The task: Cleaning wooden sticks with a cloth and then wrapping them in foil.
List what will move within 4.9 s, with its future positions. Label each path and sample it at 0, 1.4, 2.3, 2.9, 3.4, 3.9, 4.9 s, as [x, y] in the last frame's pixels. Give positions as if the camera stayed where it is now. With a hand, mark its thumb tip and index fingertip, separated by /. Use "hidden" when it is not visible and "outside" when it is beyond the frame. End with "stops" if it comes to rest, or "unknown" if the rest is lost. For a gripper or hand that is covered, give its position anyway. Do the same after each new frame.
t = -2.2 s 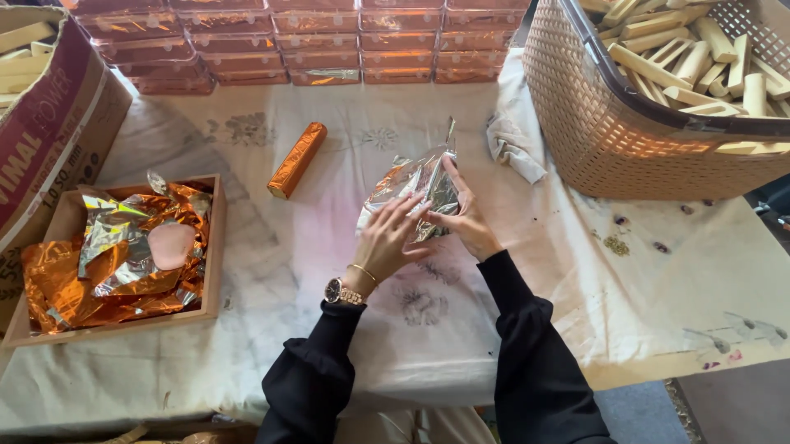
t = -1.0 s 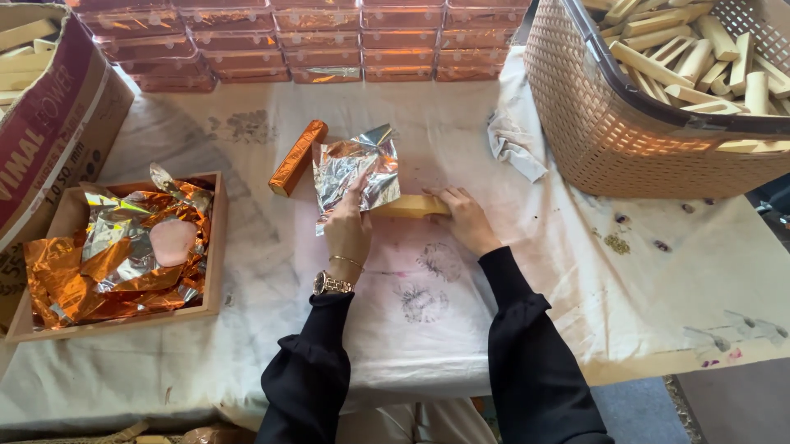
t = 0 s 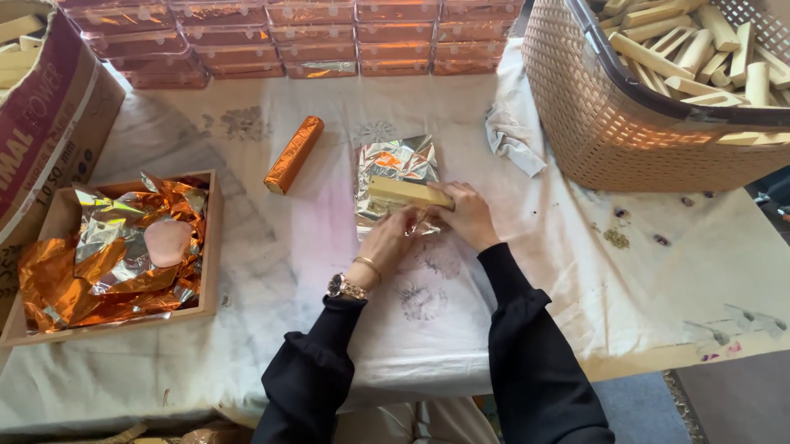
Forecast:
orange and silver foil sheet: [396, 175] [400, 184] [401, 178] [398, 181] [399, 184] [398, 187] [408, 197]
wooden stick: [410, 194] [403, 212] [404, 208] [404, 205] [404, 209] stops
left hand: [421, 235]/[418, 212] [378, 216]/[367, 203] [389, 230]/[376, 198] [379, 216]/[371, 206] [378, 209]/[371, 207] [373, 208]/[367, 208] [392, 223]/[387, 202]
right hand: [430, 209]/[430, 182] [435, 213]/[435, 197] [428, 230]/[429, 191] [437, 205]/[435, 193] [440, 202]/[441, 195] [438, 199]/[442, 195] [441, 195]/[441, 194]

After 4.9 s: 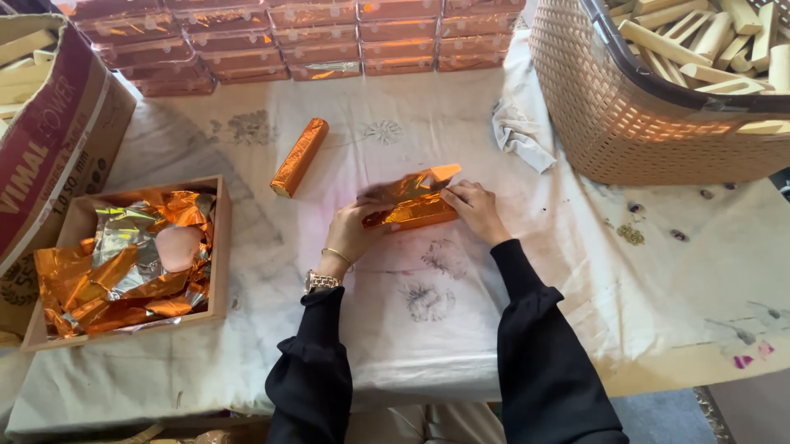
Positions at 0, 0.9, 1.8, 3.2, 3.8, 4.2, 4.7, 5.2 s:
left hand: [395, 225]/[389, 204] [392, 222]/[386, 204] [380, 212]/[375, 195] [389, 222]/[358, 174] [385, 222]/[378, 202] [385, 217]/[381, 206] stops
right hand: [444, 194]/[444, 193] [425, 219]/[427, 198] [430, 204]/[432, 188] [433, 201]/[437, 178] [430, 198]/[433, 185] [431, 210]/[429, 186] [433, 209]/[432, 188] [435, 210]/[432, 176]

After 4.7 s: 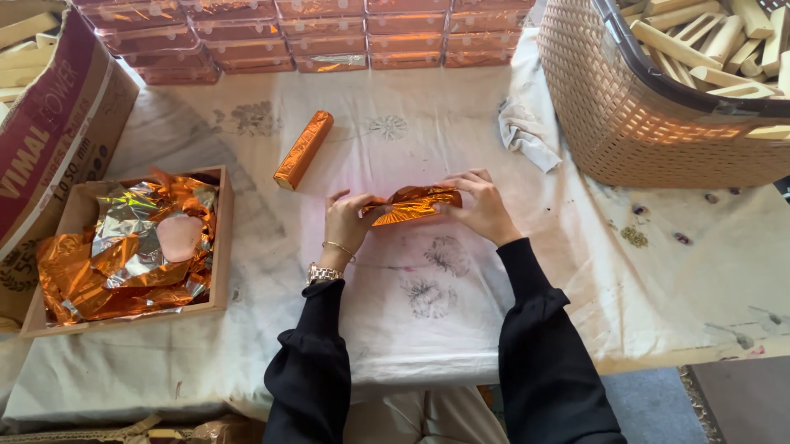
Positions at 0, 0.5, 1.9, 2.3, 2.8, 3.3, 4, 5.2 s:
orange and silver foil sheet: [412, 205] [412, 203] [413, 203] [416, 207] [365, 172] [311, 164] [304, 168] [304, 168]
wooden stick: [412, 207] [412, 207] [413, 203] [416, 207] [365, 172] [311, 164] [304, 168] [304, 168]
small white cloth: [528, 136] [528, 136] [528, 136] [528, 136] [528, 136] [528, 136] [528, 136] [409, 206]
left hand: [390, 207]/[385, 205] [391, 207]/[381, 201] [394, 213]/[388, 204] [391, 209]/[391, 203] [359, 200]/[347, 172] [306, 188]/[284, 170] [370, 185]/[353, 165] [413, 207]/[414, 215]
right hand: [439, 206]/[439, 184] [441, 206]/[439, 172] [437, 205]/[439, 193] [440, 198]/[439, 189] [449, 187]/[452, 169] [443, 195]/[441, 178] [498, 170]/[519, 153] [418, 196]/[425, 163]

